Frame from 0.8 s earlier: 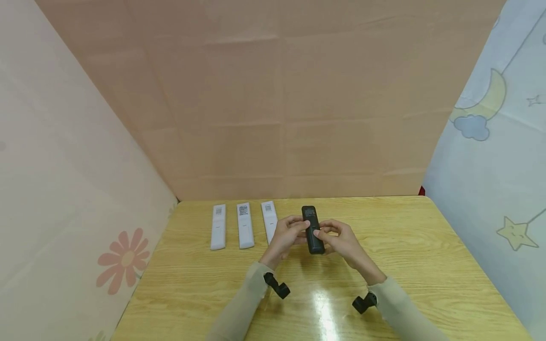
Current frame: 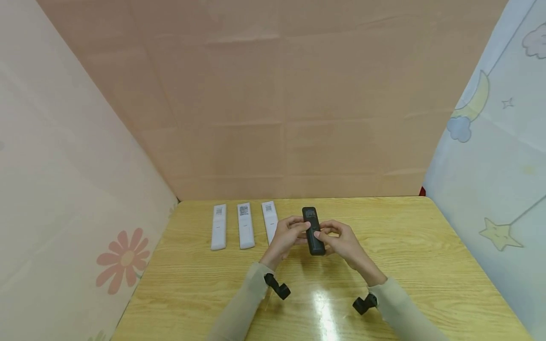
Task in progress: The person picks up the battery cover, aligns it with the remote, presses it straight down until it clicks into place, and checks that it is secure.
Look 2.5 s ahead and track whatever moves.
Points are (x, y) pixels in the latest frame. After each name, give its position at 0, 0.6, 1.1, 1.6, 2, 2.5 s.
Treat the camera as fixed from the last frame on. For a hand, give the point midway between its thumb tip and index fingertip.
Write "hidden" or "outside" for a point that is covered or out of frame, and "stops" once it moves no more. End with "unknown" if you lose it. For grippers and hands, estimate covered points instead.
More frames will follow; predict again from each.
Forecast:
black remote control: (313, 231) (314, 230) (313, 222) (309, 216) stops
left hand: (313, 223) (314, 221) (312, 215) (308, 211) (306, 211) (305, 215)
right hand: (322, 233) (323, 231) (324, 228) (320, 222) (316, 222) (315, 224)

